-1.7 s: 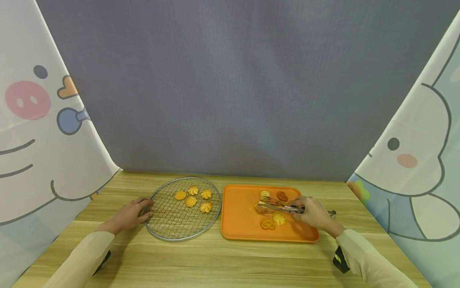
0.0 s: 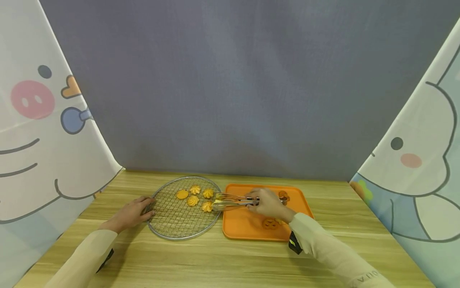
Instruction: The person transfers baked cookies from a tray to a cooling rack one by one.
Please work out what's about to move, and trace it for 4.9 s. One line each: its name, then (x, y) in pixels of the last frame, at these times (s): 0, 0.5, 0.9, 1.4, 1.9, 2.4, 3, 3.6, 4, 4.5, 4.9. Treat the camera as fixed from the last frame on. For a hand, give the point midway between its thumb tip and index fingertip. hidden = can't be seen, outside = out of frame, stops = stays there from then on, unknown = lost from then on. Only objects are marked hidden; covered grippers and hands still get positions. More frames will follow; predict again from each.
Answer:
metal tongs: (243, 202) (229, 203) (223, 205) (221, 208) (220, 208) (226, 206) (241, 202) (258, 203) (269, 206) (285, 210) (293, 213)
yellow ring-shaped swirl cookie: (218, 202) (205, 205) (198, 209) (196, 212) (195, 214) stops
right hand: (245, 207) (230, 208) (223, 211) (221, 213) (222, 213) (227, 210) (242, 207) (260, 209) (271, 213) (287, 216) (296, 220)

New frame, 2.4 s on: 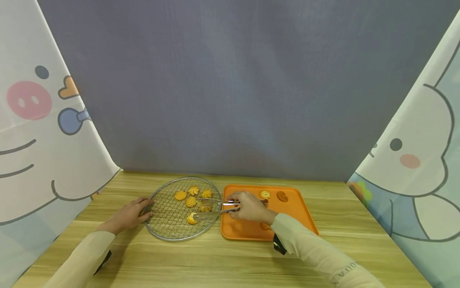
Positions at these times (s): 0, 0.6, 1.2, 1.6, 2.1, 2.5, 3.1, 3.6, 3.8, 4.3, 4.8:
metal tongs: (224, 206) (239, 203) (257, 203) (267, 207) (283, 211) (292, 214) (299, 218) (298, 217) (297, 216) (296, 215) (295, 212)
right hand: (226, 210) (240, 208) (258, 209) (270, 214) (285, 217) (294, 221) (302, 224) (301, 224) (301, 223) (299, 221) (297, 218)

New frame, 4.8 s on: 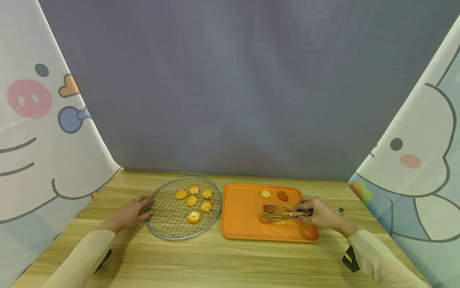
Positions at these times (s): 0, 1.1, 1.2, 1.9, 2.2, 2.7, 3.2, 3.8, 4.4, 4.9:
metal tongs: (295, 212) (275, 202) (269, 202) (242, 197) (230, 195) (211, 195) (204, 197) (203, 200) (204, 199) (211, 199)
pretzel-shaped cookie: (265, 217) (246, 207) (241, 207) (216, 203) (204, 202) (185, 203) (179, 206) (178, 209) stops
right hand: (298, 218) (276, 209) (271, 208) (243, 202) (230, 200) (213, 201) (204, 202) (202, 206) (203, 205) (209, 205)

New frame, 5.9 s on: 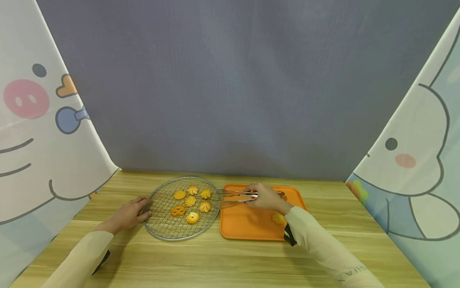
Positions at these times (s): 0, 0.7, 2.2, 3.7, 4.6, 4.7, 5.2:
metal tongs: (244, 196) (268, 197) (289, 196) (289, 195) (288, 192) (287, 192) (275, 192)
yellow ring-shaped swirl cookie: (264, 194) (264, 194) (264, 194) (266, 190) (264, 187) (263, 187) (252, 189)
right hand: (244, 202) (270, 202) (291, 201) (291, 200) (290, 197) (288, 197) (277, 198)

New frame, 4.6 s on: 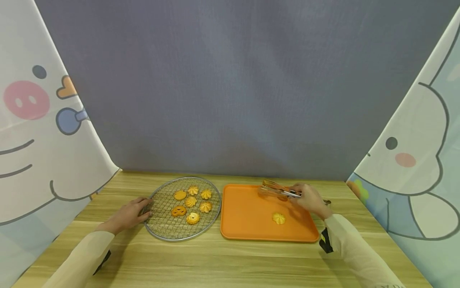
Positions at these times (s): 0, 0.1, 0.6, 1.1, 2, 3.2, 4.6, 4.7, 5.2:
metal tongs: (289, 192) (287, 192) (276, 193) (259, 193) (223, 193) (195, 193) (190, 196) (191, 196) (198, 195)
yellow ring-shaped swirl cookie: (264, 187) (263, 187) (252, 189) (235, 190) (199, 194) (172, 196) (167, 200) stops
right hand: (291, 197) (289, 197) (277, 198) (261, 199) (222, 197) (193, 197) (188, 200) (189, 199) (196, 198)

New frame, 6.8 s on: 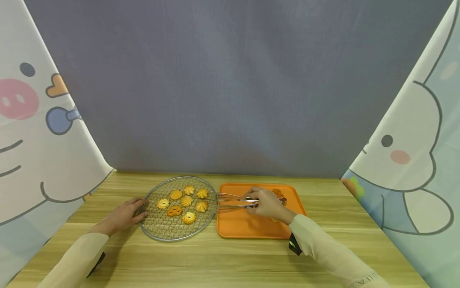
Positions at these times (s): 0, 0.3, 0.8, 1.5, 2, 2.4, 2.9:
metal tongs: (246, 202) (253, 205) (270, 209) (290, 209) (302, 212) (305, 214) (305, 216)
right hand: (244, 208) (253, 211) (271, 215) (293, 215) (304, 218) (308, 221) (308, 223)

